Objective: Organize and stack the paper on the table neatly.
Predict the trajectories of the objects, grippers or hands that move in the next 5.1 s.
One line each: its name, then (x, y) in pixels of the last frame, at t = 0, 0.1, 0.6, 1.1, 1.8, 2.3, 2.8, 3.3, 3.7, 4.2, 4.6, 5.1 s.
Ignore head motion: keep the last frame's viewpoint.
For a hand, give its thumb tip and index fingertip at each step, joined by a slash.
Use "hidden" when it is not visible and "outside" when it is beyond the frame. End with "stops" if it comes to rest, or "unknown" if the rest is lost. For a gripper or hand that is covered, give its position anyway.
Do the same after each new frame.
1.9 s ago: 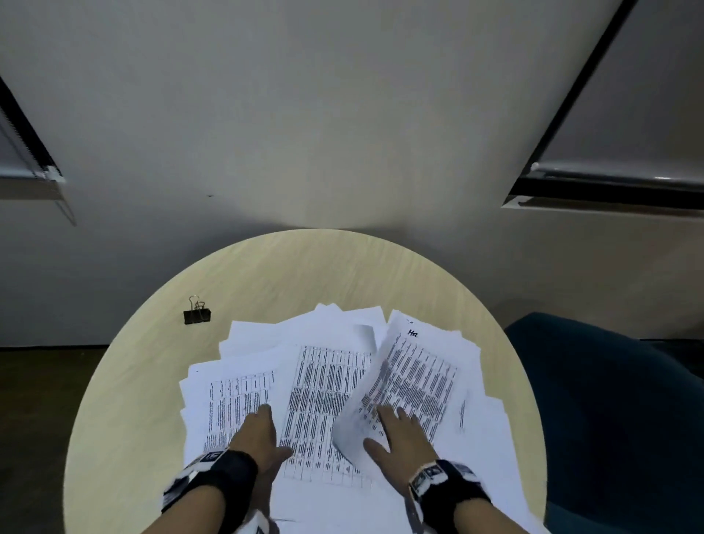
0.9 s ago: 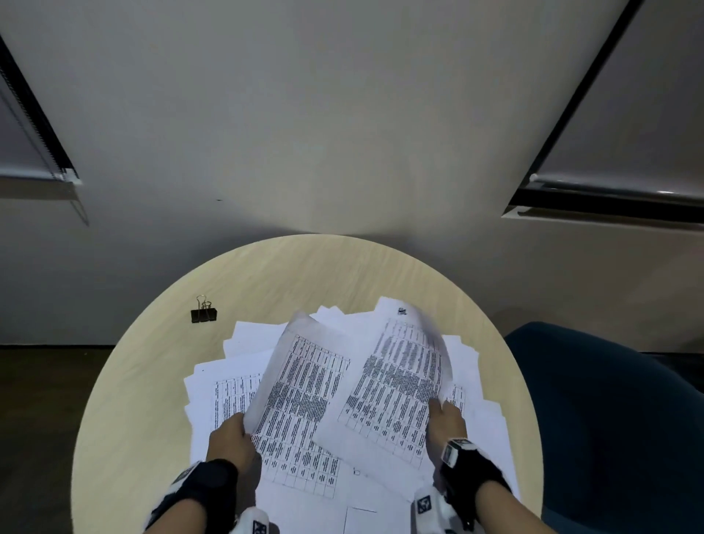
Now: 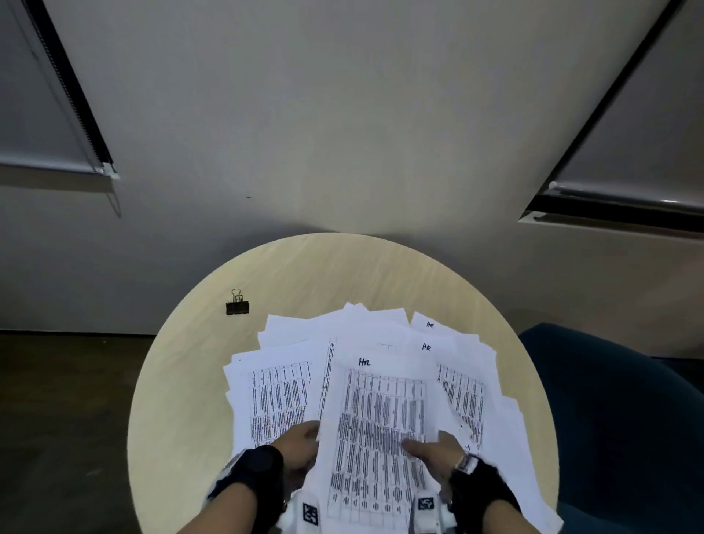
stack of printed sheets: (376, 440) (392, 443) (395, 451) (411, 424) (398, 408) (386, 422) (317, 434) (363, 293) (355, 334) (358, 332) (314, 371) (272, 423)
sheet with printed table: (275, 402) (275, 402) (267, 388) (272, 386) (276, 390) (302, 425) hidden hidden hidden hidden hidden hidden
left hand: (322, 443)/(333, 436) (314, 436)/(320, 433) (288, 416)/(292, 400) (323, 426)/(306, 396) (321, 429)/(332, 436) (303, 440)/(288, 386) (295, 410)/(279, 425) (307, 303)/(306, 287) (321, 319)/(313, 296) (325, 331)/(320, 317) (278, 372)/(269, 380) (238, 424)/(226, 430)
right hand: (398, 439)/(435, 434) (413, 442)/(438, 443) (415, 456)/(457, 437) (458, 421)/(451, 430) (414, 431)/(431, 439) (411, 444)/(425, 440) (344, 448)/(358, 434) (404, 340)/(405, 326) (389, 337)/(396, 327) (387, 353)/(388, 346) (385, 380)/(391, 375) (379, 401)/(412, 380)

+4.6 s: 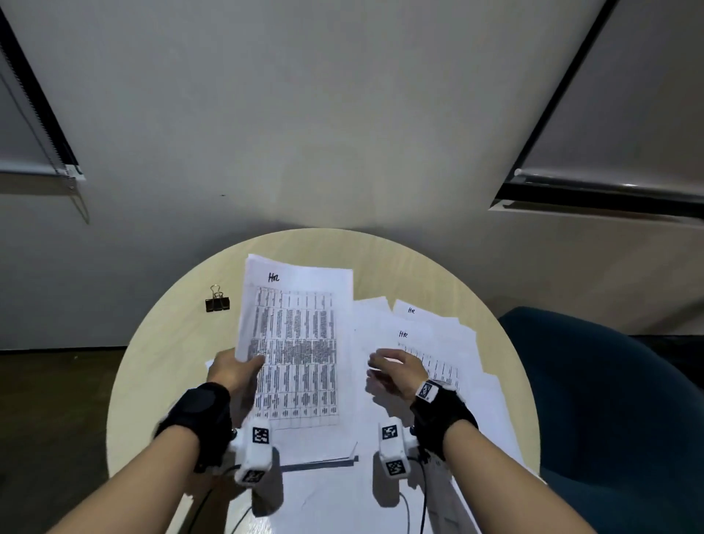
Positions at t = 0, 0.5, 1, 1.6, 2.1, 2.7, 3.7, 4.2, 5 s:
stack of printed sheets: (297, 358) (258, 415) (270, 413) (271, 410) (263, 377) (275, 390) (264, 411) (261, 415) (291, 419)
sheet with blank back and printed table: (372, 341) (372, 341) (350, 339) (347, 338) (376, 280) (296, 362) (270, 389) (264, 409) hidden
sheet with blank back and printed table: hidden hidden hidden hidden hidden hidden (355, 427) (358, 427) (298, 413)
left hand: (261, 361)/(252, 370) (223, 418)/(210, 426) (235, 411)/(221, 420) (233, 410)/(224, 417) (240, 378)/(230, 389) (255, 375)/(258, 386) (232, 407)/(226, 414) (214, 411)/(212, 404) (260, 384)/(261, 400)
right hand: (368, 361)/(374, 356) (364, 384)/(396, 363) (376, 375)/(410, 368) (352, 390)/(367, 400) (400, 308)/(401, 310) (274, 388)/(273, 385) (366, 422)/(368, 408) (387, 416)/(396, 417) (259, 438)/(261, 433)

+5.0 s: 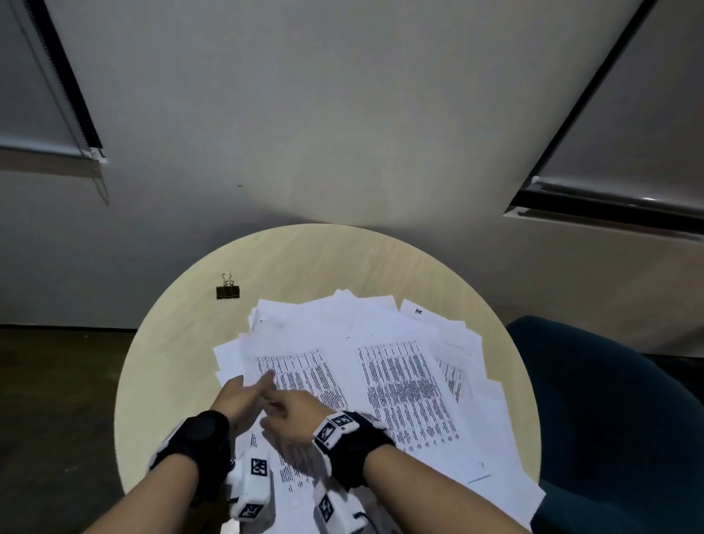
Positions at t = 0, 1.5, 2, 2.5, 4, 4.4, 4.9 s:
stack of printed sheets: (295, 407) (317, 327) (328, 320) (321, 327) (282, 394) (288, 396) (286, 400)
small bunch of printed sheets: hidden hidden hidden hidden (423, 404) (403, 399) (432, 363)
left hand: (266, 371)/(266, 386) (286, 303)/(272, 282) (291, 303)/(286, 306) (285, 343)/(284, 345) (249, 403)/(235, 425) (256, 406)/(243, 418) (255, 417)/(241, 419)
right hand: (263, 423)/(265, 419) (350, 318)/(367, 311) (355, 308)/(363, 317) (354, 338)/(359, 343) (433, 419)/(492, 415) (430, 405)/(463, 402) (442, 369)/(449, 382)

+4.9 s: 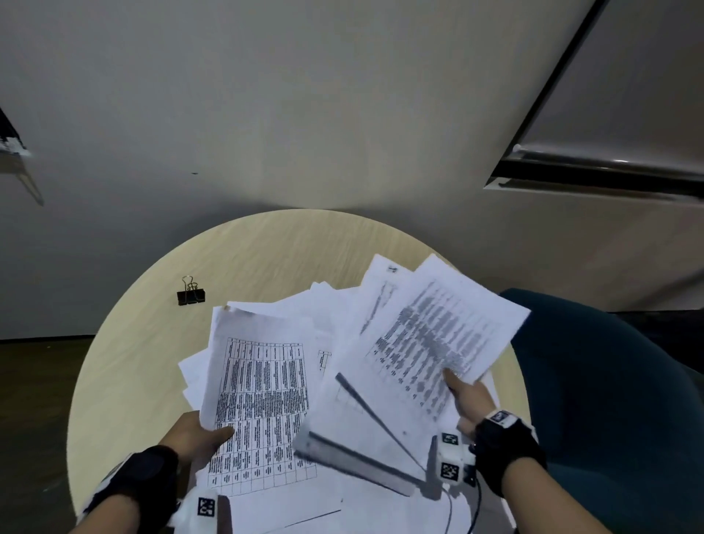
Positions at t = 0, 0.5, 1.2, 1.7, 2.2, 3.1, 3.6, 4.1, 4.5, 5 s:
stack of printed sheets: (264, 413) (249, 411) (247, 410) (255, 416) (240, 414) (258, 409) (242, 479) (246, 420) (276, 405) (273, 417)
small bunch of printed sheets: (418, 358) (329, 391) (335, 389) (358, 384) (371, 398) (318, 326) (259, 411) (326, 383) (279, 402) hidden
sheet with blank back and printed table: hidden (448, 419) (448, 419) (448, 419) (448, 419) (448, 419) (448, 419) (448, 419) (448, 419) (412, 440)
left hand: (230, 435)/(214, 441) (246, 427)/(242, 424) (252, 418)/(237, 429) (248, 442)/(245, 432) (225, 443)/(227, 430) (233, 427)/(230, 424) (237, 431)/(229, 435) (239, 429)/(234, 422) (251, 413)/(239, 419) (245, 429)/(222, 447)
right hand: (428, 365)/(437, 375) (354, 392)/(378, 399) (356, 397)/(381, 404) (380, 400)/(390, 410) (397, 407)/(415, 421) (344, 413)/(345, 396) (317, 407)/(324, 411) (357, 369)/(367, 357) (324, 405)/(334, 385) (437, 439)/(496, 433)

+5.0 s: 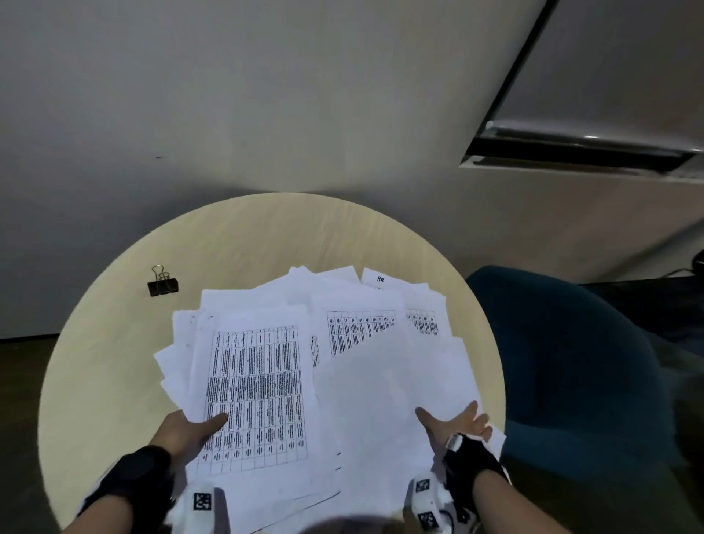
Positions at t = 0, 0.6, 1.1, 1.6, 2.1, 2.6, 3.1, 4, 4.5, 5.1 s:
stack of printed sheets: (255, 402) (257, 407) (257, 407) (252, 402) (254, 382) (255, 396) (247, 388) (256, 316) (275, 316) (282, 317)
sheet with blank back and printed table: (391, 413) (381, 409) (423, 398) (395, 400) (294, 382) (250, 390) (219, 405) hidden hidden hidden
left hand: (227, 415)/(205, 435) (226, 422)/(206, 437) (222, 420)/(204, 434) (219, 415)/(204, 427) (247, 388)/(242, 391) (231, 399)/(226, 409) (211, 392)/(210, 389) (235, 327)/(233, 325) (242, 308)/(235, 288) (249, 284)/(242, 255)
right hand: (417, 411)/(473, 402) (417, 395)/(430, 396) (473, 363)/(473, 364) (458, 381)/(454, 390) (297, 371)/(301, 383) (325, 361)/(326, 356) (304, 390)/(318, 405) (301, 322)/(317, 288) (305, 314)/(325, 277) (321, 284)/(330, 264)

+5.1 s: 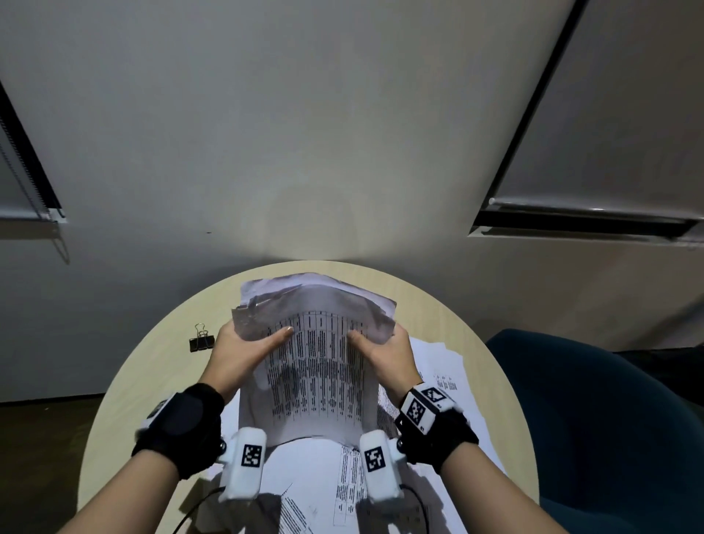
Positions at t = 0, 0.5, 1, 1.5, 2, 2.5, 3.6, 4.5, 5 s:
stack of printed sheets: (315, 363) (317, 366) (322, 371) (316, 351) (323, 374) (319, 384) (324, 359) (328, 372) (303, 457)
left hand: (289, 333)/(283, 309) (287, 352)/(283, 337) (287, 362)/(280, 369) (270, 333)/(254, 317) (244, 370)/(246, 360) (264, 395)/(252, 374) (284, 357)/(286, 367) (302, 375)/(299, 366) (271, 447)/(268, 459)
right hand: (349, 334)/(356, 317) (354, 348)/(352, 345) (367, 349)/(397, 317) (378, 301)/(366, 296) (401, 373)/(401, 362) (390, 413)/(391, 386) (371, 323)/(407, 294) (359, 383)/(362, 378) (361, 430)/(369, 430)

